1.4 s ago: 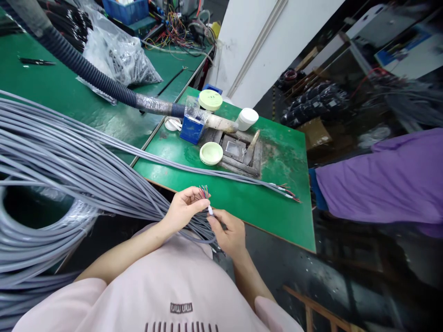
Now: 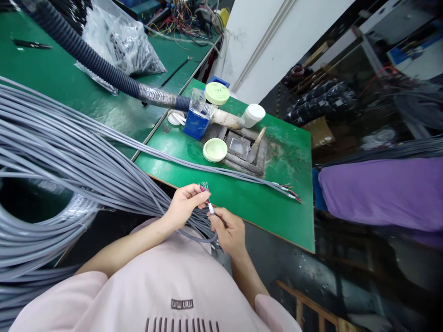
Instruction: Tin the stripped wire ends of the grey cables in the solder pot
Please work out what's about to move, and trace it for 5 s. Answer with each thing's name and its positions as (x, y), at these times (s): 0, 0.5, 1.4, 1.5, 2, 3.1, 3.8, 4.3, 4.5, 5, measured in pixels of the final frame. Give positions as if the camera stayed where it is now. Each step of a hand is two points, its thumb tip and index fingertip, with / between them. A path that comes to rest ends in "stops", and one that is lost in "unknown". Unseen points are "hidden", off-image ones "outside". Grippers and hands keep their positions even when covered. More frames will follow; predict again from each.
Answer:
grey cable with stripped coloured wire ends: (211, 210) (210, 209) (249, 245) (244, 251) hidden hidden hidden hidden hidden hidden
grey cable with stripped coloured wire ends: hidden hidden hidden hidden (244, 179) (263, 217) (243, 216) (233, 210) stops
left hand: (211, 193)/(204, 198) (209, 191)/(203, 197) (236, 187)/(232, 175) (237, 183)/(233, 172) (242, 179)/(233, 175) (244, 224)/(235, 216) (240, 203)/(234, 198) (230, 189)/(223, 188) (228, 189)/(221, 187) (222, 187)/(221, 188)
right hand: (212, 215)/(206, 217) (211, 214)/(205, 217) (249, 244)/(250, 254) (242, 254)/(244, 260) (215, 241)/(215, 240) (319, 211)/(309, 200) (241, 213)/(232, 216) (232, 209)/(223, 213) stops

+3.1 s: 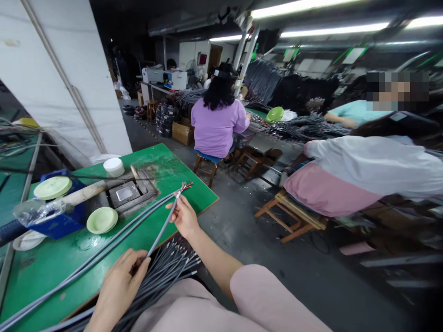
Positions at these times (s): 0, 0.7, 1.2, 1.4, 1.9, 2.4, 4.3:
grey cable with stripped coloured wire ends: (161, 234) (141, 257) (131, 263) (130, 263) (129, 263) (126, 258) (81, 245)
left hand: (150, 259)/(148, 256) (124, 255)/(128, 252) (109, 257)/(112, 256) (108, 258)/(110, 257) (103, 262)/(110, 259) (111, 252)/(114, 254) unknown
right hand: (177, 197)/(174, 194) (137, 256)/(140, 264) (131, 262)/(133, 270) (129, 262)/(132, 270) (129, 262)/(132, 269) (123, 260)/(126, 267) (89, 245)/(79, 246)

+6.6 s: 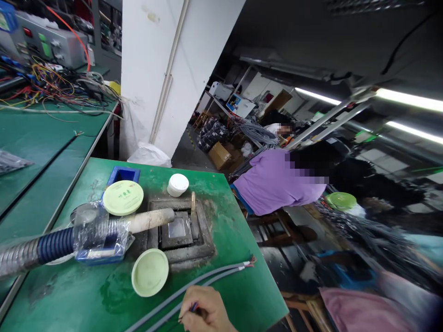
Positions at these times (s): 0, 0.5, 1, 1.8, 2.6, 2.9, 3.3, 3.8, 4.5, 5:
grey cable with stripped coloured wire ends: (165, 319) outside outside (207, 286) outside outside outside (205, 284) outside outside
right hand: (181, 315)/(183, 328) (203, 258)/(206, 273) (149, 276)/(153, 281) (189, 235)/(194, 242) (176, 264)/(189, 273) (152, 279)/(156, 280) (158, 272)/(163, 273) (182, 234)/(185, 239) (187, 280)/(201, 293) outside

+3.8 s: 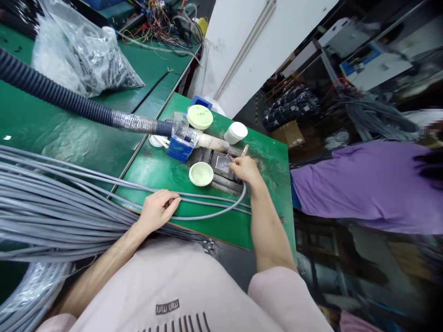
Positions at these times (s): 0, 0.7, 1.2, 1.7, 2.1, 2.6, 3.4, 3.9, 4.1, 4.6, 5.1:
grey cable with stripped coloured wire ends: (237, 203) (244, 226) (218, 247) (212, 249) (210, 243) (211, 256) (199, 246) (198, 250) stops
left hand: (179, 199)/(179, 200) (179, 200)/(179, 201) (197, 201)/(196, 202) (207, 215)/(206, 208) (205, 213)/(207, 213) (212, 233)/(211, 236) (199, 227)/(201, 225) (194, 227)/(199, 226) (197, 232)/(202, 231) (190, 231)/(197, 232) (193, 231)/(198, 230)
right hand: (231, 165)/(232, 170) (234, 175)/(241, 187) (197, 201)/(201, 213) (211, 211)/(208, 190) (205, 220)/(200, 202) (208, 201)/(207, 212) (204, 201)/(199, 213) (205, 213)/(201, 218) (200, 210)/(198, 211) (199, 205)/(196, 209) (197, 194)/(190, 201)

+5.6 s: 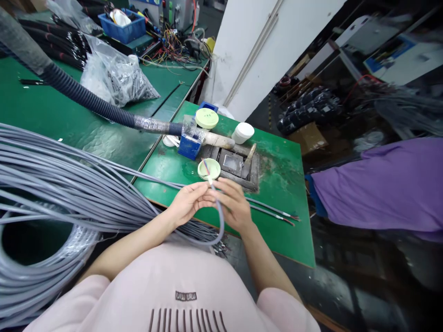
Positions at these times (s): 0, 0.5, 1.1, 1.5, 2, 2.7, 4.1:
grey cable with stripped coloured wire ends: (220, 210) (250, 181) (233, 178) (243, 173) (245, 156) (259, 171) (218, 216)
left hand: (210, 187)/(215, 189) (198, 262)/(217, 260) (202, 218)/(207, 215) (202, 216)/(207, 215) (203, 215)/(208, 212) (203, 221)/(210, 221) (216, 199)/(209, 201)
right hand: (217, 203)/(209, 194) (233, 157)/(228, 158) (216, 158)/(213, 159) (227, 152)/(222, 154) (255, 144)/(250, 146) (259, 153)/(253, 152) (214, 219)/(220, 231)

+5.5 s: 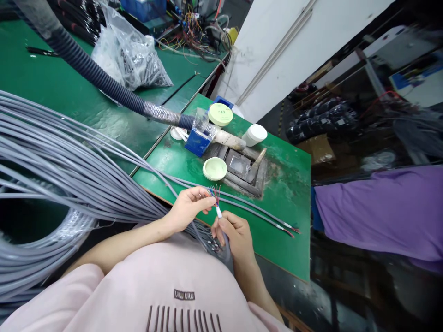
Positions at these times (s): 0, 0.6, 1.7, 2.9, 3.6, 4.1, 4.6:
grey cable with stripped coloured wire ends: (221, 219) (220, 219) (220, 221) (225, 216) (234, 233) (233, 235) (244, 218)
left hand: (217, 199)/(211, 202) (217, 199)/(213, 200) (218, 221)/(218, 219) (213, 194)/(211, 197) (213, 196)/(215, 200) (220, 200)/(217, 201) (213, 205)/(214, 203)
right hand: (219, 217)/(215, 230) (218, 215)/(214, 229) (219, 215)/(216, 231) (222, 215)/(213, 201) (220, 201)/(221, 207) (222, 197)/(222, 204) (222, 172)/(228, 178)

